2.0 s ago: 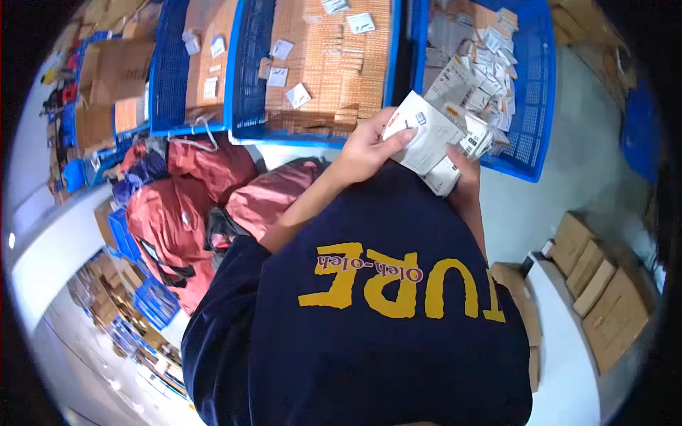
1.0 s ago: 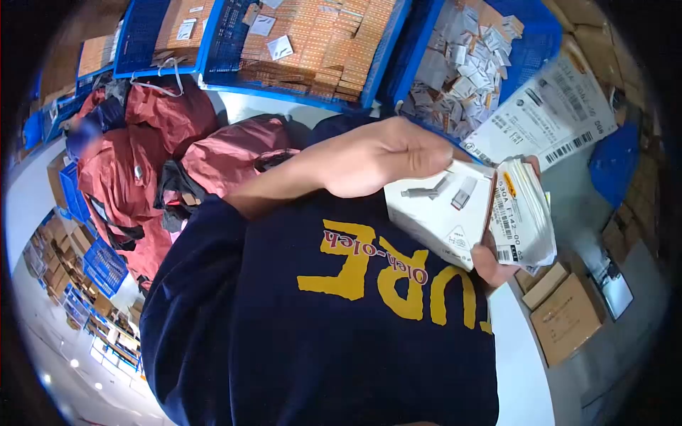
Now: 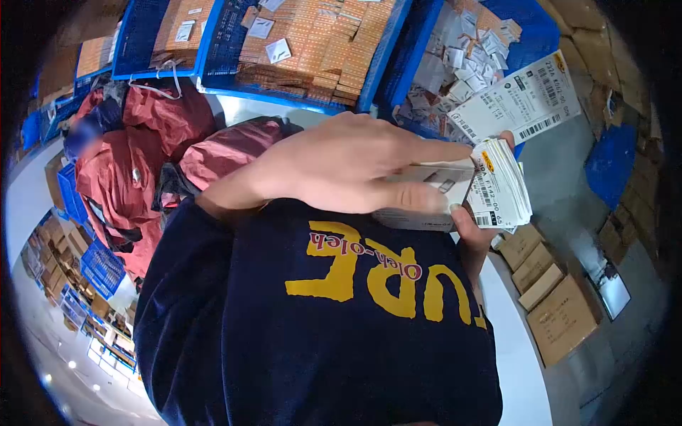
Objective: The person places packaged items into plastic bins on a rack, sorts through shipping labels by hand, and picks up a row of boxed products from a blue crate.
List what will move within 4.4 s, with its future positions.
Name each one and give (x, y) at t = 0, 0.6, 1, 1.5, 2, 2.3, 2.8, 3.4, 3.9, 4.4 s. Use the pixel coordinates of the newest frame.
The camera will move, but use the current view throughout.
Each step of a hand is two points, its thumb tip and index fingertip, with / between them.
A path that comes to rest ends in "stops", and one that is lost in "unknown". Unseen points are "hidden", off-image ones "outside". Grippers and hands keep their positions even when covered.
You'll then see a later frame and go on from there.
stack of shipping labels: (499, 186) (495, 174) (491, 174) (462, 155) (461, 167) (480, 174) (548, 210) (526, 291) (429, 358) (416, 371)
single shipping label: (517, 103) (502, 97) (486, 109) (451, 125) (477, 163) (487, 155) (498, 204) (505, 280) (407, 359) (401, 365)
white and orange product box: (428, 194) (437, 195) (445, 206) (419, 182) (457, 181) (476, 199) (540, 247) (532, 303) (445, 351) (433, 362)
white and orange product box: hidden hidden hidden hidden (334, 72) (337, 59) (425, 229) (453, 307) (441, 363) (441, 369)
left hand: (413, 182)/(457, 154) (406, 192)/(460, 149) (448, 161)/(472, 116) (391, 47)/(398, 47) (334, 68)/(322, 70) (333, 62)/(324, 53) (412, 237)/(422, 240) (447, 313)/(438, 302) (435, 366)/(433, 360) (437, 371)/(428, 367)
right hand: (455, 215)/(491, 142) (463, 204)/(493, 140) (458, 217)/(476, 166) (446, 183)/(444, 148) (474, 171)/(457, 148) (493, 177)/(471, 148) (560, 224)/(544, 178) (543, 289)/(506, 289) (446, 360)/(416, 353) (431, 370)/(410, 368)

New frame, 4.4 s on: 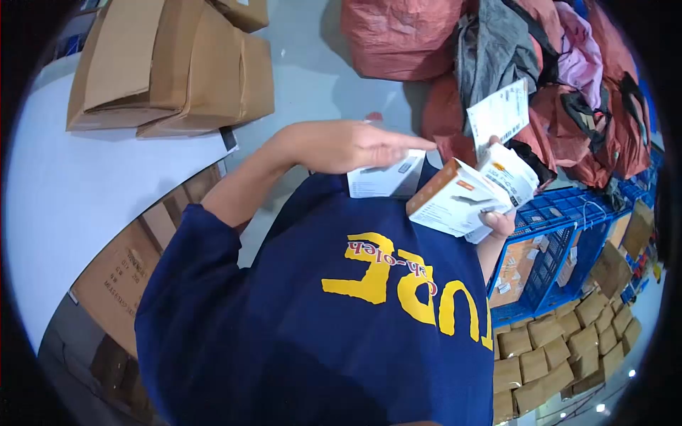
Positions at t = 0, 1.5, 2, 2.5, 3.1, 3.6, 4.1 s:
stack of shipping labels: (509, 181) (328, 35) outside hidden hidden hidden hidden
single shipping label: (499, 114) outside outside hidden hidden hidden hidden
white and orange product box: (456, 199) (264, 82) outside hidden hidden hidden hidden
white and orange product box: (386, 175) (236, 71) outside hidden hidden hidden hidden
left hand: (398, 164)/(421, 143) (247, 101)/(249, 84) outside unknown
right hand: (491, 226)/(504, 153) (319, 59)/(319, 24) outside unknown

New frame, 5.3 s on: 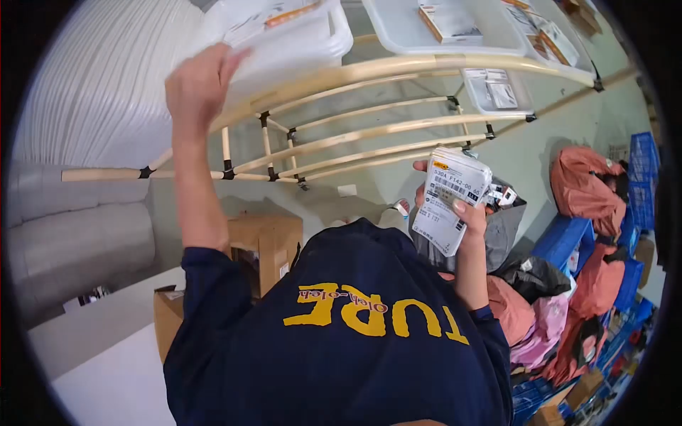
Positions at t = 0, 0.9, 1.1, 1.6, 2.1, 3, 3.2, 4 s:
stack of shipping labels: (452, 200) (416, 300) (441, 310) (424, 307) (421, 278) (382, 250) (379, 249) (364, 275)
white and orange product box: (250, 23) (540, 242) (483, 231) hidden hidden hidden hidden hidden
white and orange product box: (290, 11) (547, 299) (502, 263) hidden hidden hidden hidden hidden
white plastic bin: (279, 37) (459, 298) (477, 258) (393, 92) (398, 107) hidden hidden hidden
small white paper slip: (347, 191) (347, 191) (347, 191) (347, 191) (347, 191) (347, 191) (359, 194) (367, 197)
left hand: (242, 56)/(222, 63) (360, 275)/(346, 280) (419, 246)/(414, 249) (422, 111)/(425, 109) (426, 130)/(426, 124) (348, 195)/(337, 196) (354, 195)/(351, 195) (316, 243)/(318, 240)
right hand: (460, 207)/(441, 156) (447, 299)/(449, 276) (457, 308)/(456, 290) (436, 306)/(435, 296) (429, 277)/(426, 265) (383, 248)/(387, 246) (378, 248)/(385, 246) (369, 276)/(370, 264)

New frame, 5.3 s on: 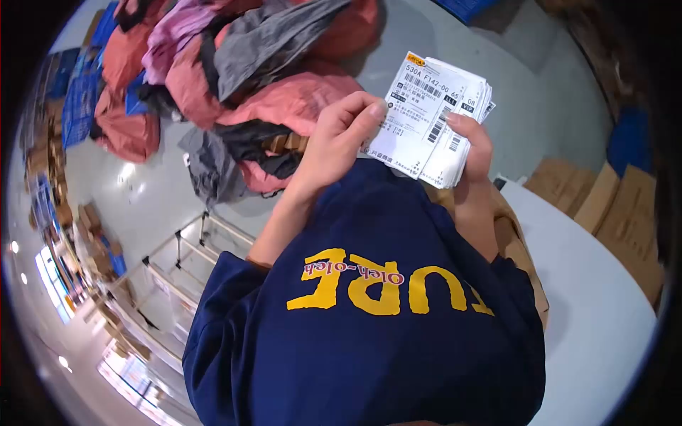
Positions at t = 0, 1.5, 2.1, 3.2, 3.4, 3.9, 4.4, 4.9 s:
stack of shipping labels: (428, 119) outside outside hidden hidden hidden hidden hidden
left hand: (381, 111)/(392, 116) outside outside unknown
right hand: (453, 121)/(434, 91) outside outside unknown

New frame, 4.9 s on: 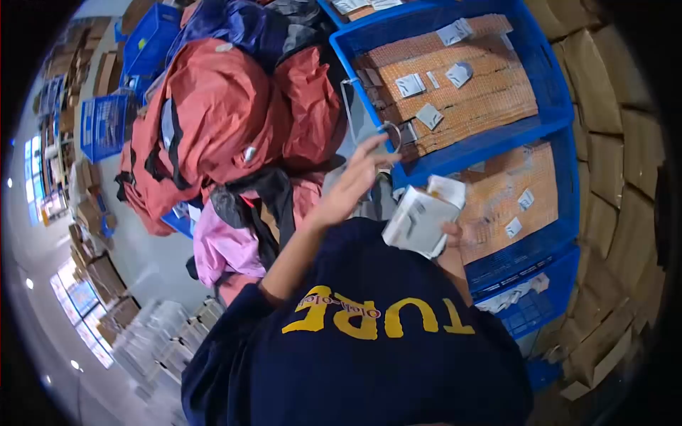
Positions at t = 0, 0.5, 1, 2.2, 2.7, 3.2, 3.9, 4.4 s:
stack of shipping labels: (444, 197) (423, 192) (359, 239) (419, 350) (395, 387) (387, 392) (336, 420) (312, 415)
white and orange product box: (420, 223) (402, 190) (337, 229) (414, 346) (397, 387) (393, 393) (343, 423) (321, 420)
white and orange product box: hidden (411, 115) (427, 129) (429, 332) (425, 384) (420, 405) outside outside
left hand: (384, 179)/(394, 154) (421, 101)/(426, 90) (423, 142)/(428, 140) (441, 343)/(442, 336) (429, 393)/(426, 387) (424, 410)/(420, 406) outside outside
right hand: (440, 224)/(422, 190) (419, 204)/(419, 177) (312, 258)/(327, 241) (409, 352)/(420, 341) (391, 390)/(402, 381) (385, 394)/(393, 387) (336, 421)/(344, 419) (316, 419)/(316, 413)

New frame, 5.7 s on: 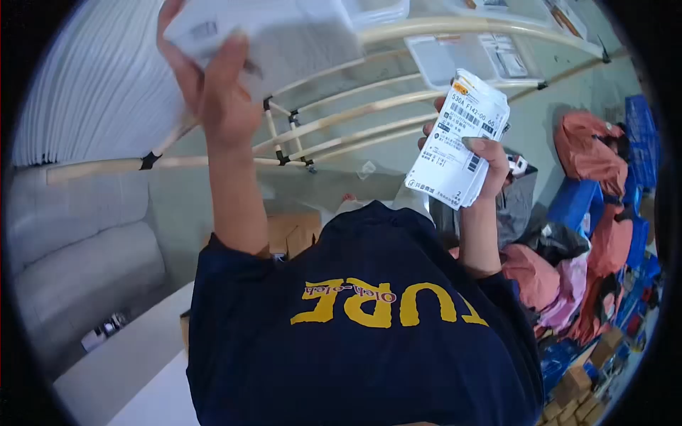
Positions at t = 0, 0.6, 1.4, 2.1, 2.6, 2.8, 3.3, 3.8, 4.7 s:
stack of shipping labels: (460, 138) (493, 46) (482, 30) (480, 39) (482, 41) (486, 40) (481, 56) (451, 133) (560, 225)
white and orange product box: (250, 37) outside outside outside outside outside (352, 2) outside (575, 3)
white and orange product box: (298, 53) outside outside outside outside outside outside outside hidden
single shipping label: hidden (489, 43) (314, 10) outside hidden hidden hidden hidden hidden
white plastic bin: (375, 13) (375, 13) (375, 13) (375, 13) (375, 13) (375, 13) outside outside hidden
left hand: (233, 42)/(189, 6) (479, 18)/(474, 0) outside outside outside outside (338, 42)/(335, 28) (322, 31)/(314, 19) (613, 49)/(608, 44)
right hand: (475, 152)/(453, 94) (508, 50)/(470, 18) (498, 34)/(468, 9) (497, 47)/(466, 14) (502, 47)/(465, 13) (501, 49)/(472, 14) (492, 72)/(468, 35) (457, 147)/(456, 111) (561, 233)/(567, 213)

